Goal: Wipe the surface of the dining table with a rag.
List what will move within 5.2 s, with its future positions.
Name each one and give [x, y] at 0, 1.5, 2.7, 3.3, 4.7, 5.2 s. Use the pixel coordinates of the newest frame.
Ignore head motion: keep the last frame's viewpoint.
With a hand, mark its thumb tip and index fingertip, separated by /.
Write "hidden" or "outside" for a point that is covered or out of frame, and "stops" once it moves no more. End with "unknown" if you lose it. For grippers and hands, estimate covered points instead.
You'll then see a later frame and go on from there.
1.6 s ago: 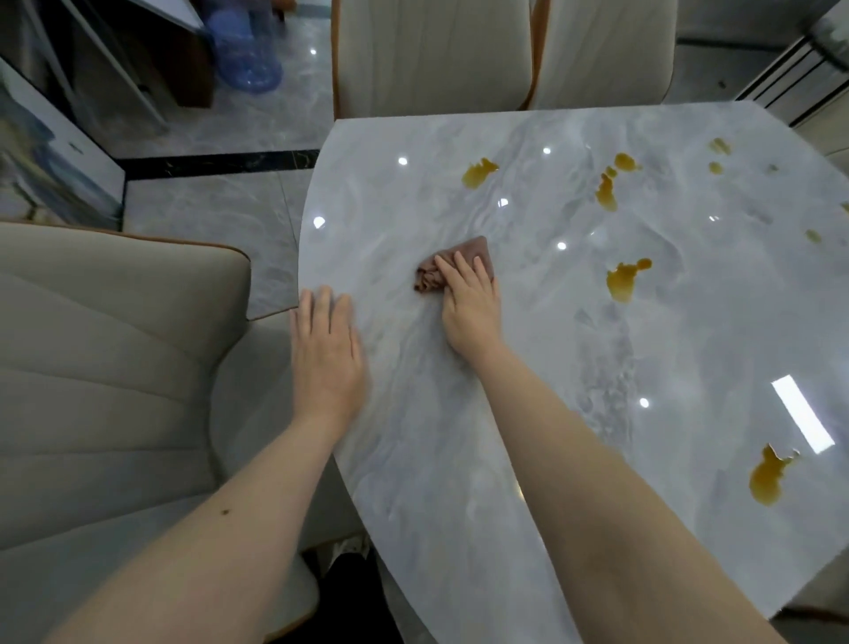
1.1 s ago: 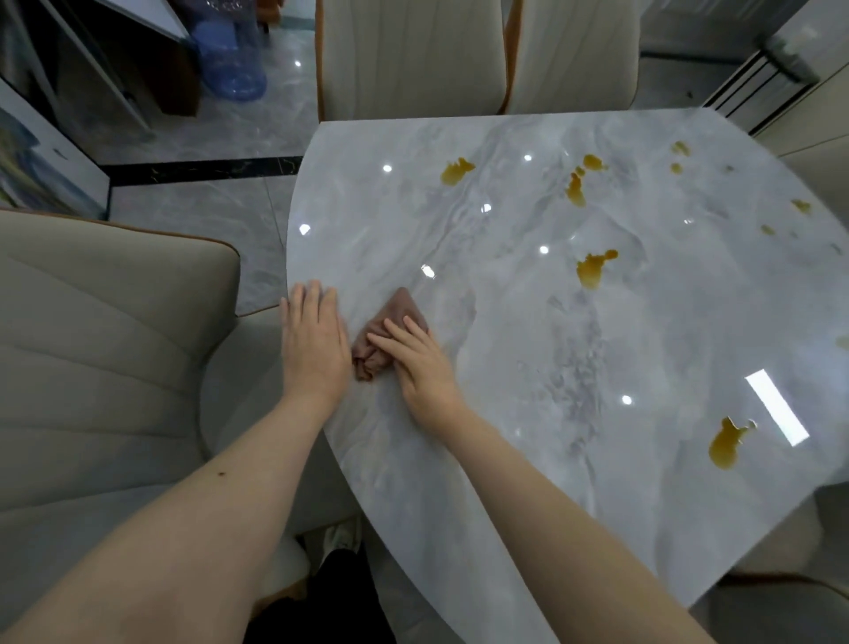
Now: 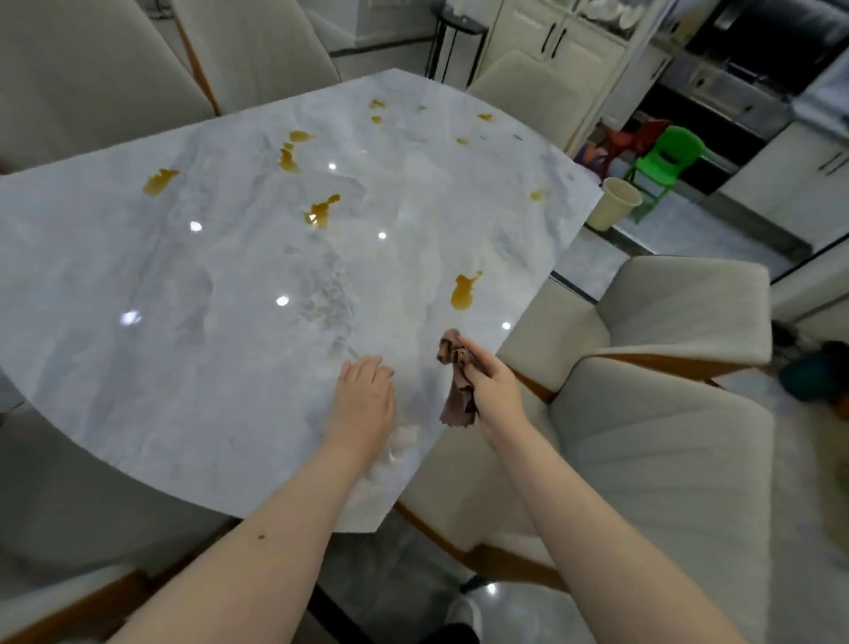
brown cleaning rag: [458, 378] [490, 296] [467, 281] [451, 286] [402, 295] [465, 296]
left hand: [384, 384]/[386, 381] [456, 342]/[430, 334] [434, 335]/[403, 330] [419, 352]/[388, 343] [394, 395]/[355, 397] [402, 399]/[365, 399]
right hand: [466, 366]/[457, 339] [492, 301]/[482, 281] [473, 287]/[453, 271] [459, 293]/[436, 280] [405, 306]/[386, 288] [469, 302]/[451, 284]

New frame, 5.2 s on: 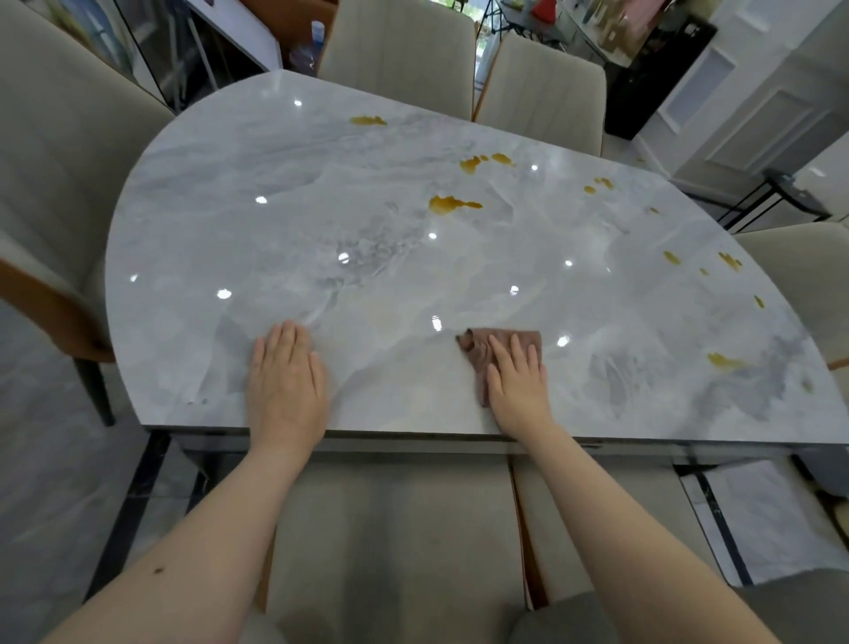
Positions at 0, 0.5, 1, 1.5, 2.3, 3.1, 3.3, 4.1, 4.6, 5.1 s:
brown cleaning rag: [499, 356] [319, 367] [520, 478] outside outside outside outside outside outside [780, 367]
left hand: [308, 352]/[292, 331] [269, 370]/[261, 345] [444, 437]/[445, 414] outside outside outside outside outside outside [747, 388]/[718, 388]
right hand: [495, 363]/[497, 334] [313, 382]/[305, 348] [535, 474]/[515, 440] outside outside outside outside outside outside/[842, 308] [781, 378]/[737, 354]

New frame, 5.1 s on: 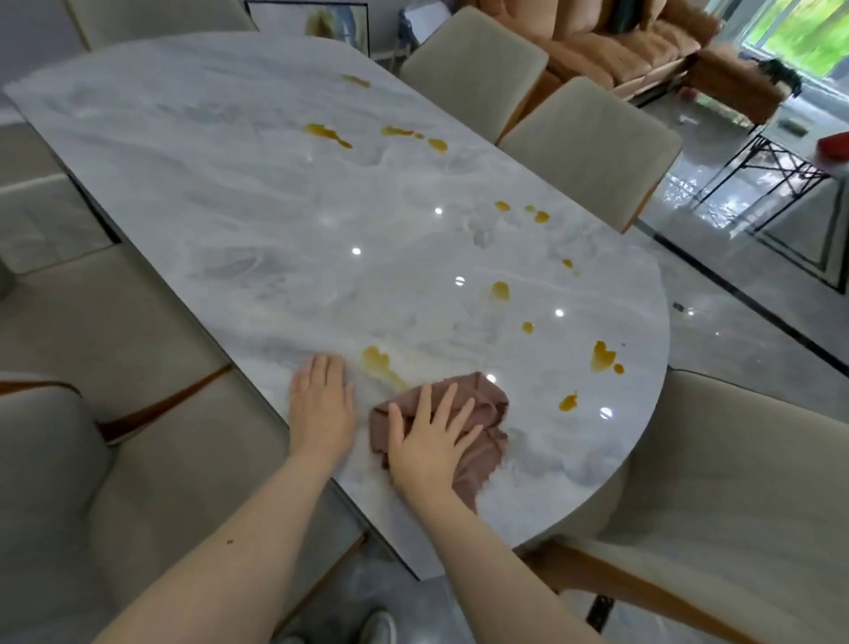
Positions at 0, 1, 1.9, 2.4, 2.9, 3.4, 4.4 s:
brown cleaning rag: [444, 432] [418, 341] [397, 412] [411, 393] [506, 451] [587, 388] [603, 384]
left hand: [345, 383]/[335, 371] [311, 356]/[296, 339] [305, 354]/[286, 329] [321, 382]/[301, 359] [443, 427]/[433, 402] [516, 374]/[494, 357] [512, 346]/[482, 326]
right hand: [390, 408]/[422, 388] [371, 336]/[374, 308] [350, 445]/[349, 396] [351, 408]/[363, 364] [468, 468]/[478, 421] [563, 390]/[570, 361] [585, 401]/[583, 367]

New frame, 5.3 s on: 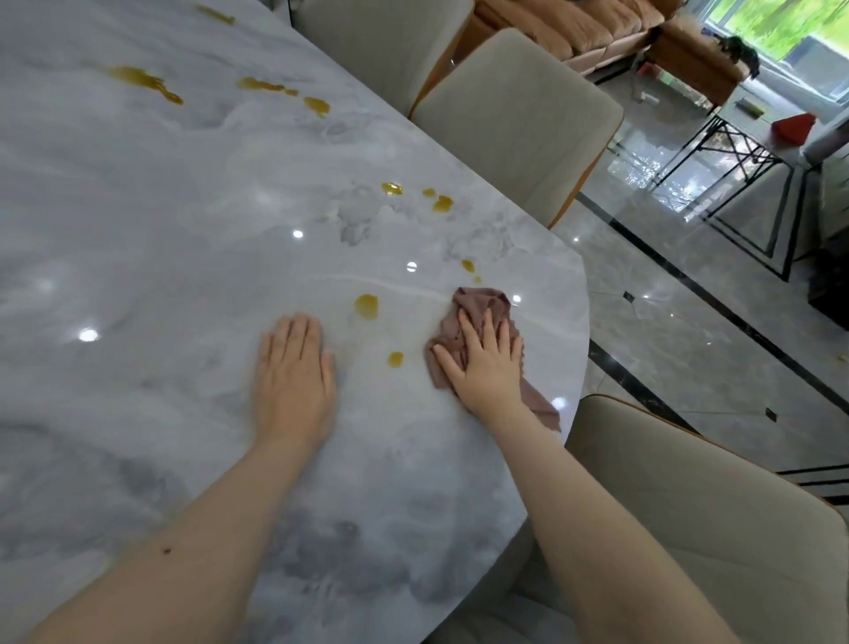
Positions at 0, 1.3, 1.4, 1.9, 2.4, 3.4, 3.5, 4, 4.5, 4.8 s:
brown cleaning rag: [482, 348] [376, 327] [402, 360] [255, 349] [318, 330] [158, 449] [221, 458] [154, 335] [110, 569] outside
left hand: [324, 352]/[307, 333] [304, 343]/[291, 319] [289, 339]/[283, 318] [156, 379]/[148, 349] [160, 378]/[154, 349] [21, 425]/[10, 381] [14, 435]/outside outside outside [84, 603]/[118, 583]
right hand: [439, 346]/[464, 311] [338, 351]/[338, 311] [371, 387]/[369, 342] [199, 383]/[211, 335] [269, 339]/[287, 300] [111, 498]/[117, 441] [167, 503]/[184, 442] [99, 357]/[111, 312] [67, 604]/[51, 553] outside

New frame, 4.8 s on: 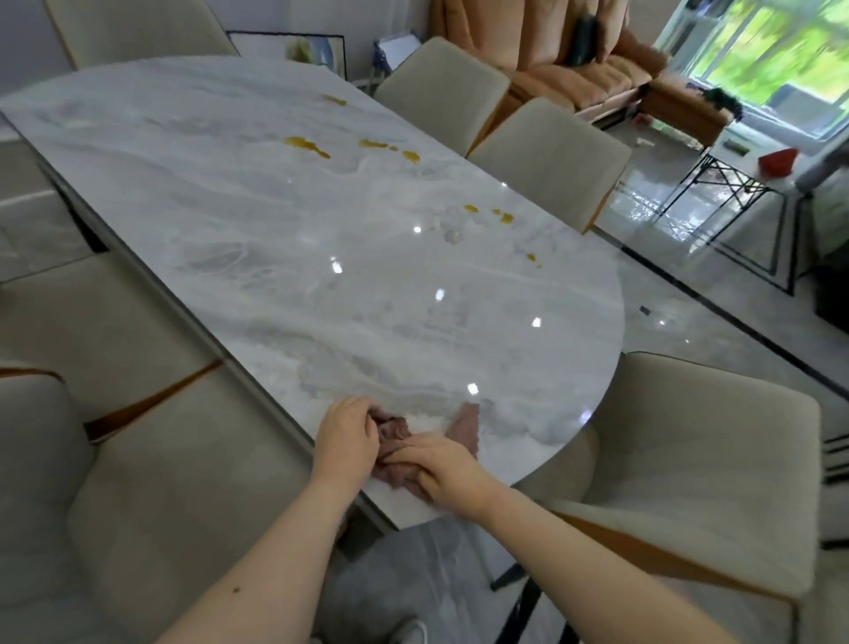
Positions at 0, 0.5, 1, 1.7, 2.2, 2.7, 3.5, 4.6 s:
brown cleaning rag: [418, 451] [609, 460] outside outside outside [796, 266] [630, 246] [521, 251]
left hand: [363, 418]/[375, 412] [542, 429]/[553, 427] outside outside outside [777, 244]/[779, 250] [624, 243]/[620, 248] [548, 290]/[524, 301]
right hand: [411, 466]/[383, 454] [623, 440]/[602, 422] outside outside outside [803, 240]/[781, 249] [622, 221]/[610, 226] [522, 266]/[501, 254]

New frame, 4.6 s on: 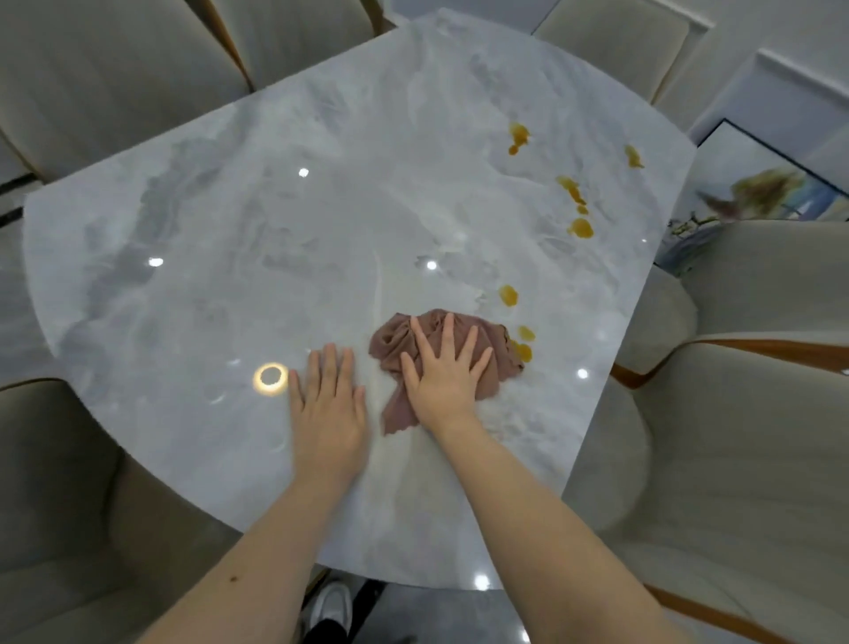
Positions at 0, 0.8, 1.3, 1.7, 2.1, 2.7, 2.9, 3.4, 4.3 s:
brown cleaning rag: [440, 359] [504, 378] [510, 309] [541, 294] [503, 355] [458, 355] [551, 377] [444, 285] [444, 404]
left hand: [356, 389]/[343, 362] [428, 322]/[423, 295] [440, 305]/[429, 283] [436, 304]/[427, 283] [432, 292]/[419, 270] [381, 332]/[369, 312] [382, 338]/[372, 317] [384, 327]/[373, 303] [359, 420]/[356, 395]
right hand: [404, 355]/[415, 320] [467, 383]/[469, 345] [474, 309]/[480, 277] [510, 294]/[514, 267] [474, 373]/[464, 334] [423, 376]/[417, 334] [522, 386]/[519, 349] [406, 293]/[411, 259] [407, 414]/[404, 374]

